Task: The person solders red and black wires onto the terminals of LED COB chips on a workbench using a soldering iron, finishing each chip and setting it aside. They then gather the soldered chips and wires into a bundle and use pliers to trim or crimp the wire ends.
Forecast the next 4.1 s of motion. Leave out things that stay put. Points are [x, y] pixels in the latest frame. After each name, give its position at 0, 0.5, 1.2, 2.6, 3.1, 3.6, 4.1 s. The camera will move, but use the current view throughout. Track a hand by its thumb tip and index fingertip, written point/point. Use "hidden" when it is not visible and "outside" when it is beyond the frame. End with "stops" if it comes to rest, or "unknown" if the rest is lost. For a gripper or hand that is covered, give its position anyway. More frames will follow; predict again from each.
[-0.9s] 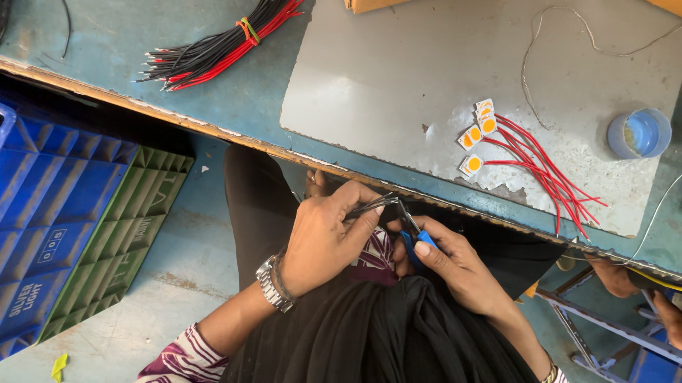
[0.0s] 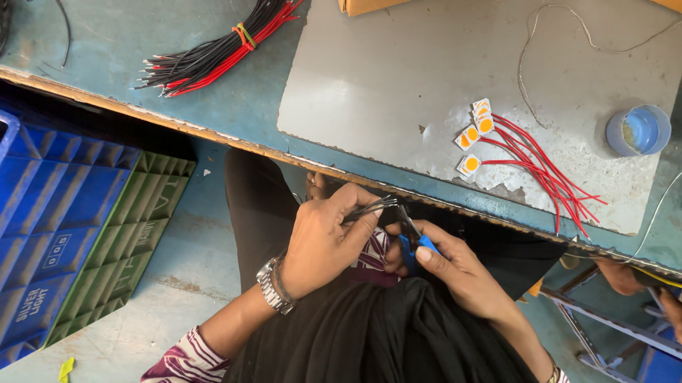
left hand: [374, 215]/[370, 206] [375, 217]/[376, 206] [375, 220]/[376, 207] [376, 222]/[377, 208] [368, 209]/[371, 184] [371, 202]/[368, 197] [377, 206]/[373, 200]
right hand: [420, 250]/[393, 234] [421, 247]/[393, 231] [415, 247]/[393, 230] [414, 248]/[393, 236] [433, 244]/[403, 226] [421, 247]/[394, 230] [430, 239]/[399, 224]

